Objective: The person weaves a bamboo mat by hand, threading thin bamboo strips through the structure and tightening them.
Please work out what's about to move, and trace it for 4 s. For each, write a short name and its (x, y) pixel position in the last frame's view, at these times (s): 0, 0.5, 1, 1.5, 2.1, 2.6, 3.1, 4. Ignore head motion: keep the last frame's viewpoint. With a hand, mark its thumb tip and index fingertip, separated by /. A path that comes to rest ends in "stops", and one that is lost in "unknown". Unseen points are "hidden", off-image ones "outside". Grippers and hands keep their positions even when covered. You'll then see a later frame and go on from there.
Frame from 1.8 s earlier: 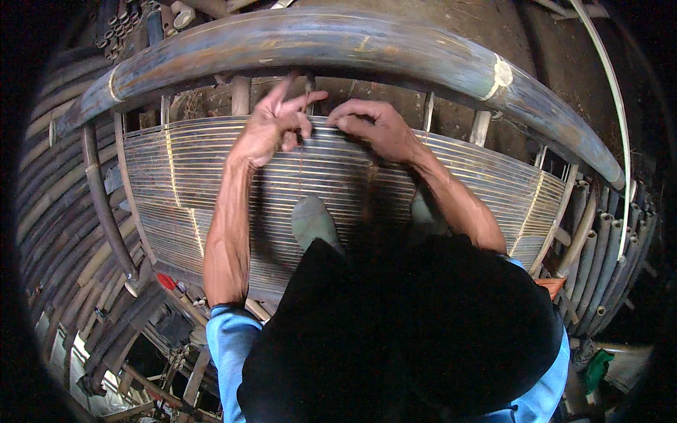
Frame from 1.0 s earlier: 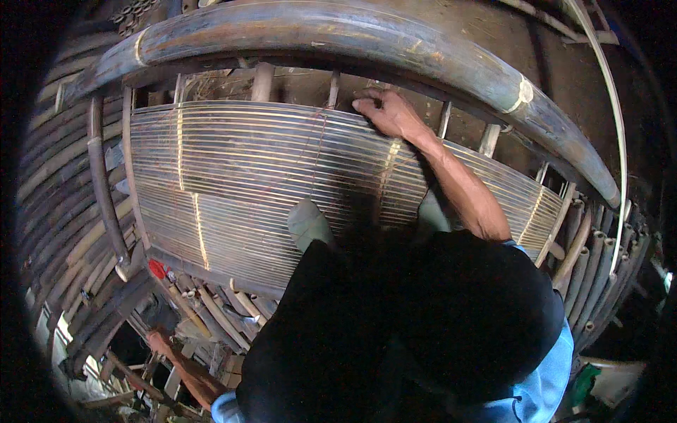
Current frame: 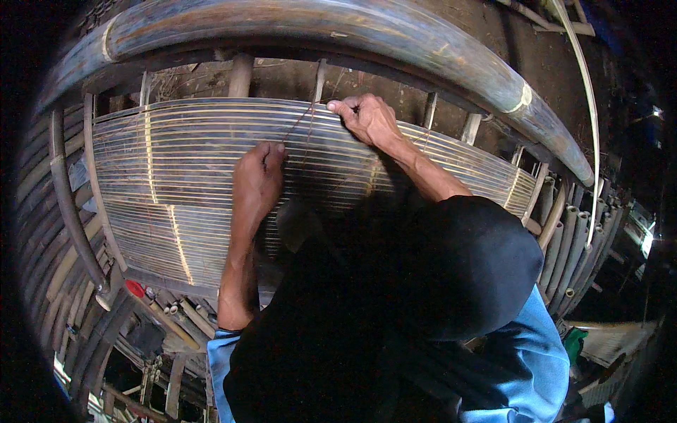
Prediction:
thin reddish binding string: (297, 124) (332, 134) (298, 119) (291, 126) (266, 134) (292, 89) (305, 103) (288, 100)
left hand: (278, 147)/(278, 157) (396, 137)/(387, 167) (231, 161)/(252, 186) (263, 230)/(269, 224) (172, 106)/(190, 126) (269, 68)/(257, 72) (291, 88)/(282, 86) (257, 88)/(240, 92)
right hand: (332, 105)/(339, 112) (333, 103)/(339, 112) (328, 106)/(333, 100) (307, 137)/(301, 142) (324, 100)/(334, 96) (327, 116)/(333, 110) (326, 114)/(331, 110) (332, 100)/(337, 106)

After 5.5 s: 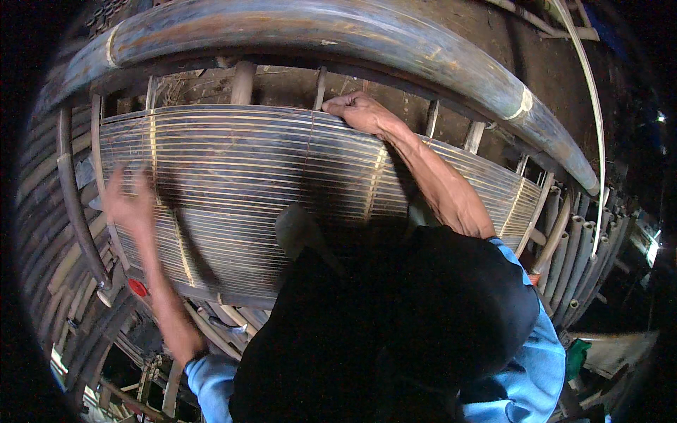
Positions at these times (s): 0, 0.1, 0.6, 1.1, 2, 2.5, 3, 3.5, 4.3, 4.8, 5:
thin reddish binding string: (313, 118) (314, 119) (307, 118) (286, 123) (287, 144) (315, 129) (319, 137) (319, 145) (317, 141) (308, 161) (303, 156)
left hand: (139, 175)/(124, 168) (237, 132)/(216, 118) (288, 121)/(282, 113) (204, 139)/(223, 165) (232, 169)/(249, 189) (313, 209)/(316, 223) (316, 123)/(315, 138) (311, 122)/(311, 134) (306, 133)/(312, 143) (299, 198)/(301, 204) (276, 179)/(274, 180)
right hand: (326, 107)/(323, 110) (326, 108)/(322, 113) (327, 114)/(336, 124) (328, 115)/(336, 119) (332, 118)/(338, 109) (323, 132)/(318, 139) (327, 137)/(324, 144) (335, 138)/(333, 144) (341, 161)/(335, 165) (348, 192)/(342, 191) (337, 196)/(325, 191)

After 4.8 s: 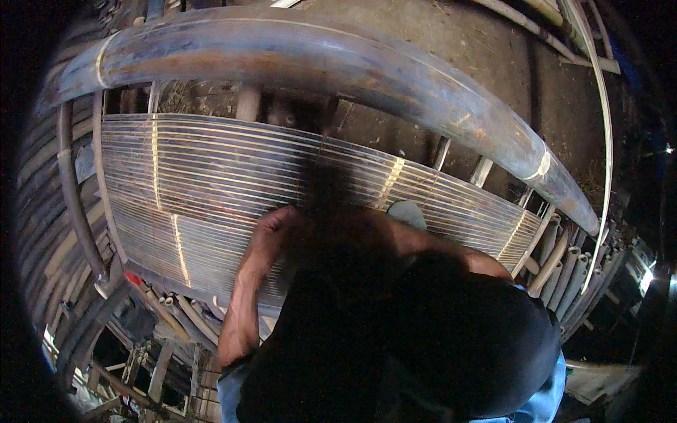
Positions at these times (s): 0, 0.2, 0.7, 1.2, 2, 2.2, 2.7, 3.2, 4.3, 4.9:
thin reddish binding string: (312, 185) (308, 187) (209, 253) hidden hidden hidden hidden hidden hidden hidden
thin reddish binding string: hidden hidden hidden hidden hidden (151, 131) (156, 135) (70, 208) (142, 118) (123, 111)
left hand: (300, 221)/(302, 228) (279, 205)/(277, 207) (153, 372)/(147, 368) (116, 248)/(102, 236) (143, 110)/(137, 107) (144, 129)/(133, 121) (149, 138)/(147, 145) (36, 244)/(36, 237) (121, 128)/(129, 120) (73, 101)/(79, 94)
right hand: (350, 222)/(344, 219) (338, 234)/(327, 227) (348, 98)/(352, 12) (357, 97)/(374, 18) (383, 89)/(444, 31) (368, 101)/(435, 36) (183, 169)/(196, 144) (183, 102)/(194, 103) (162, 111)/(169, 115) (165, 117)/(177, 114)

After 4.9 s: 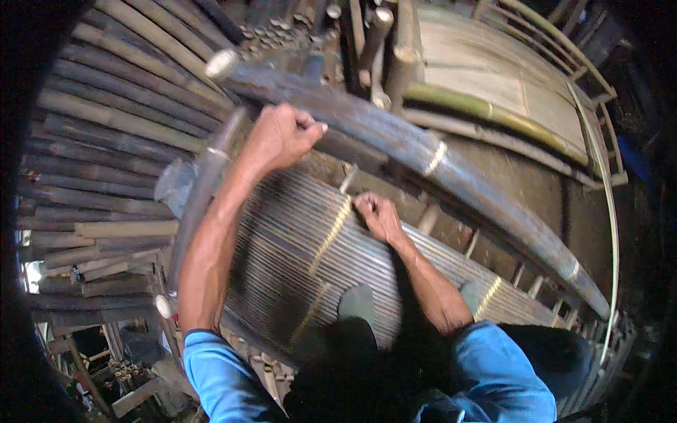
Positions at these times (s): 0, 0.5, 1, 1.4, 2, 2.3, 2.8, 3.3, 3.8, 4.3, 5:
thin reddish binding string: (338, 174) (355, 193) (356, 187) (354, 187) (346, 195) (307, 211) (318, 205) (334, 166) (374, 169) (383, 184) (411, 210)
left hand: (315, 127)/(309, 124) (339, 181)/(316, 173) (338, 160)/(332, 148) (331, 169)/(337, 149) (337, 198)/(336, 173) (247, 234)/(243, 238) (275, 226)/(280, 226) (309, 147)/(314, 151) (326, 179)/(323, 161) (347, 198)/(344, 195) (358, 197)/(358, 190)
right hand: (358, 201)/(360, 203) (375, 200)/(374, 203) (372, 195)/(373, 200) (364, 189)/(364, 194) (360, 199)/(362, 200) (366, 190)/(368, 191) (345, 188)/(352, 197) (341, 207)/(337, 204) (395, 169)/(399, 171) (428, 162)/(417, 173) (475, 219)/(464, 220)

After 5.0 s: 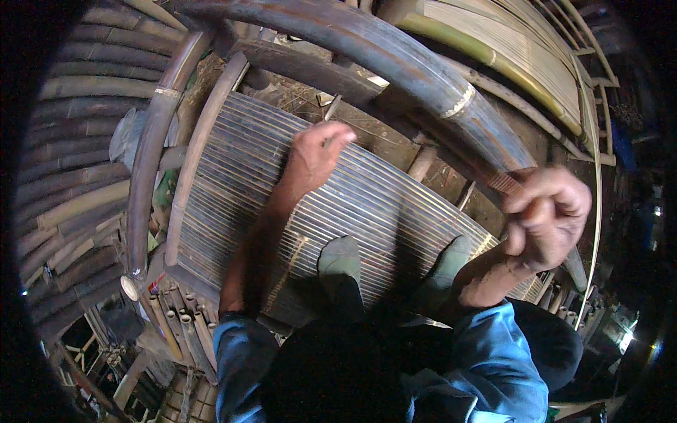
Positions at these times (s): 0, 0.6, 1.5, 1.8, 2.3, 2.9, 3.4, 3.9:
thin reddish binding string: (423, 161) (314, 135) (309, 138) (279, 162) (264, 115) (323, 130) (314, 134) (254, 167)
left hand: (345, 136)/(345, 126) (142, 130)/(133, 123) (272, 115)/(243, 47) (202, 208)/(203, 195) (134, 113)/(129, 110) (311, 124)/(311, 119) (257, 153)/(260, 159) (125, 299)/(115, 294)
right hand: (538, 203)/(517, 197) (341, 131)/(352, 136) (322, 143)/(314, 136) (343, 186)/(335, 154) (352, 133)/(349, 128) (332, 128)/(332, 129) (346, 135)/(345, 116) (345, 139)/(346, 144)

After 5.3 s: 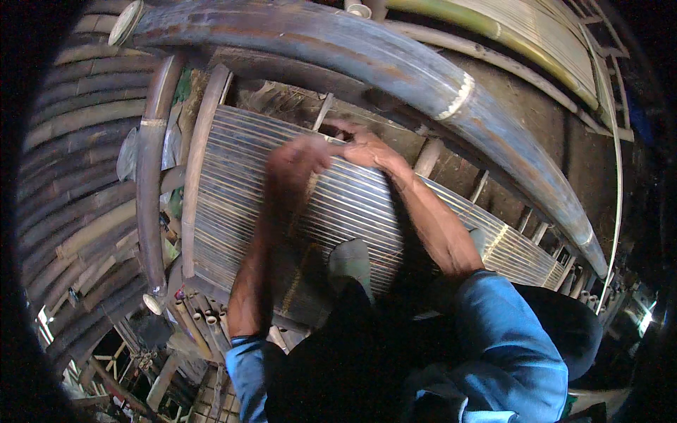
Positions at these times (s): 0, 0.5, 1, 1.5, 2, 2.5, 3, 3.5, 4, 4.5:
thin reddish binding string: (326, 146) (277, 148) hidden hidden hidden hidden hidden hidden hidden hidden
long thin bamboo strip: hidden hidden hidden hidden (619, 202) (620, 196) (614, 201) (570, 94) (548, 253) (513, 251)
left hand: (324, 148)/(328, 164) (202, 160)/(215, 168) (295, 84)/(290, 69) (452, 65)/(417, 60) (394, 39)/(355, 31) (386, 49)/(358, 48) (440, 64)/(410, 56) unknown
right hand: (322, 149)/(326, 123) (359, 173)/(368, 152) (476, 270)/(473, 251) (611, 245)/(612, 242) (605, 260)/(608, 262) (607, 265)/(608, 266) (591, 274)/(588, 279) (558, 274)/(561, 286) (550, 263)/(555, 266) (541, 263)/(552, 260)

